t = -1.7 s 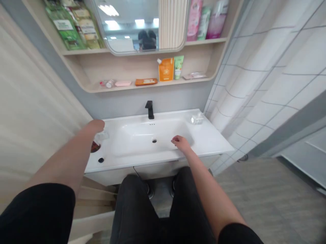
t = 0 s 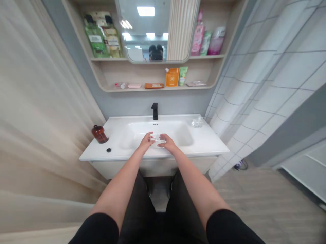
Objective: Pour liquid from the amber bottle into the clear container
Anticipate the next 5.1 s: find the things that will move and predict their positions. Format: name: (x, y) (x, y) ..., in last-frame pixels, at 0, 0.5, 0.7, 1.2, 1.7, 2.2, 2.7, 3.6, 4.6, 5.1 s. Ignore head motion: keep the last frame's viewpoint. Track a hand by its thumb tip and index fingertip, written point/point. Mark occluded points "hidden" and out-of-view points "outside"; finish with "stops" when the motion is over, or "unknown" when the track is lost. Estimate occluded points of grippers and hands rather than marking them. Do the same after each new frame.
white pump head with tube: (152, 138) (153, 139) (153, 140) (151, 137) (149, 137) (129, 142) (99, 148) (102, 149) stops
amber bottle with white label: (100, 134) (100, 134) (100, 134) (100, 134) (100, 134) (100, 134) (100, 134) (101, 133) (146, 134) (146, 135)
left hand: (156, 139)/(154, 134) (155, 138)/(154, 138) (153, 137)/(152, 141) (152, 135)/(149, 139) (149, 133)/(148, 137) (130, 143)/(127, 143) (102, 152)/(98, 149) (109, 131)/(98, 130) (149, 139)/(145, 129) (149, 139)/(146, 130)
right hand: (158, 145)/(160, 136) (158, 145)/(160, 136) (157, 146)/(159, 136) (158, 144)/(161, 135) (159, 143)/(163, 135) (160, 139)/(165, 134) (160, 141)/(163, 135) (159, 142)/(163, 135) (157, 145)/(159, 137) (156, 144)/(159, 136)

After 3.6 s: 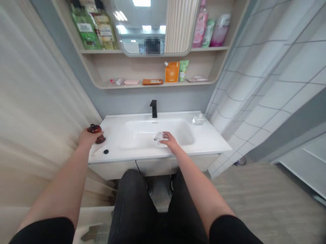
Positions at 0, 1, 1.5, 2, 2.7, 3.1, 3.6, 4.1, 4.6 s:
amber bottle with white label: (97, 134) (145, 134) (145, 135) (145, 135) (142, 133) stops
left hand: (105, 131)/(93, 131) (148, 139)/(144, 128) (148, 139)/(145, 129) (146, 138)/(148, 130) (145, 137)/(150, 130) stops
right hand: (159, 142)/(163, 134) (157, 144)/(159, 137) stops

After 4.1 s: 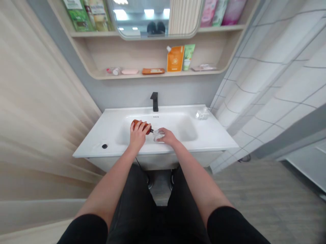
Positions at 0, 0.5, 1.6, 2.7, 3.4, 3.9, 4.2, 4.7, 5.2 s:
amber bottle with white label: (141, 127) (142, 126) (144, 123) (146, 120) (148, 117) (152, 114) (154, 112) (153, 113) (151, 114)
left hand: (144, 132)/(151, 125) (145, 132)/(151, 125) (147, 129)/(153, 123) (148, 127)/(156, 121) (150, 125)/(158, 120) (153, 122)/(161, 119) (155, 122)/(163, 119) (155, 123)/(164, 120) (153, 124)/(162, 120)
right hand: (156, 141)/(158, 132) (157, 141)/(158, 132) (157, 139)/(159, 130) (158, 138)/(159, 129) (157, 137)/(160, 128) stops

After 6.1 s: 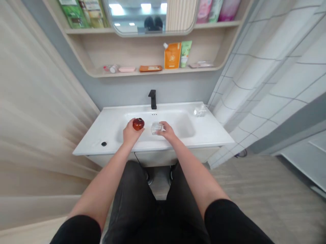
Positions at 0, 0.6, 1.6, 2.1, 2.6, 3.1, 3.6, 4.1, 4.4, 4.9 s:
clear square pump bottle: (157, 128) (175, 123) (208, 127) (207, 128) (178, 148) (159, 166) (162, 167) (160, 169) (160, 170) (158, 172)
white pump head with tube: (95, 144) hidden hidden (90, 142) (105, 147) (144, 163) (157, 165) (157, 168) (156, 168) (152, 170)
amber bottle with white label: (138, 125) (135, 131) (96, 125) stops
left hand: (143, 129)/(137, 119) (141, 133)/(133, 125) (102, 124)/(91, 122) (97, 140)/(92, 138) (109, 148)/(104, 143) (151, 161)/(152, 153) (158, 165)/(159, 148) (156, 167)/(164, 153) stops
right hand: (156, 132)/(159, 125) (172, 127)/(179, 121) (202, 128)/(214, 127) (201, 130)/(213, 128) (175, 155)/(183, 143) (155, 177)/(163, 160) (156, 177)/(164, 161) (157, 179)/(163, 161) (157, 179)/(163, 160) (156, 180)/(161, 159)

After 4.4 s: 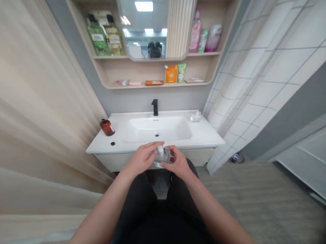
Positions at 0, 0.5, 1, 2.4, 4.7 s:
clear square pump bottle: (162, 157) (161, 158) (160, 158) (200, 121) (198, 122)
white pump head with tube: (160, 149) (158, 151) (158, 151) (203, 117) (201, 118)
left hand: (160, 152)/(165, 143) (159, 153)/(164, 144) (159, 154)/(162, 141) (137, 140)/(137, 141) unknown
right hand: (160, 163)/(165, 151) (159, 165)/(163, 151) (159, 165)/(162, 150) (197, 123)/(206, 123) (173, 132)/(173, 133)

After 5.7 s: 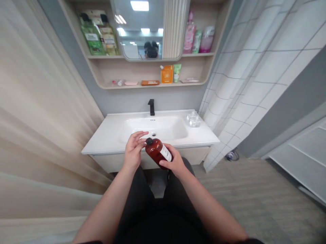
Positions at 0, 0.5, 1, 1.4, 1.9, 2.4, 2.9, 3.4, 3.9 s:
amber bottle with white label: (158, 152) (162, 151) (181, 140) (204, 128) (202, 126) (199, 126) (165, 156) (160, 157) (158, 161)
black bottle cap: (149, 142) (152, 142) (182, 127) (208, 121) (206, 120) (201, 118) (155, 149) (150, 151) (147, 157)
left hand: (144, 139)/(143, 133) (150, 146)/(153, 138) (149, 139)/(148, 131) (129, 137)/(127, 138) (129, 137)/(127, 141) (130, 138)/(128, 140) (158, 152)/(160, 150) (151, 150)/(153, 151) (147, 150)/(150, 153)
right hand: (160, 161)/(160, 144) (159, 162)/(165, 143) (181, 144)/(183, 136) (198, 130)/(208, 125) (196, 138)/(198, 140) (193, 129)/(200, 126) (165, 168)/(161, 152) (162, 166)/(159, 152) (160, 168)/(157, 155)

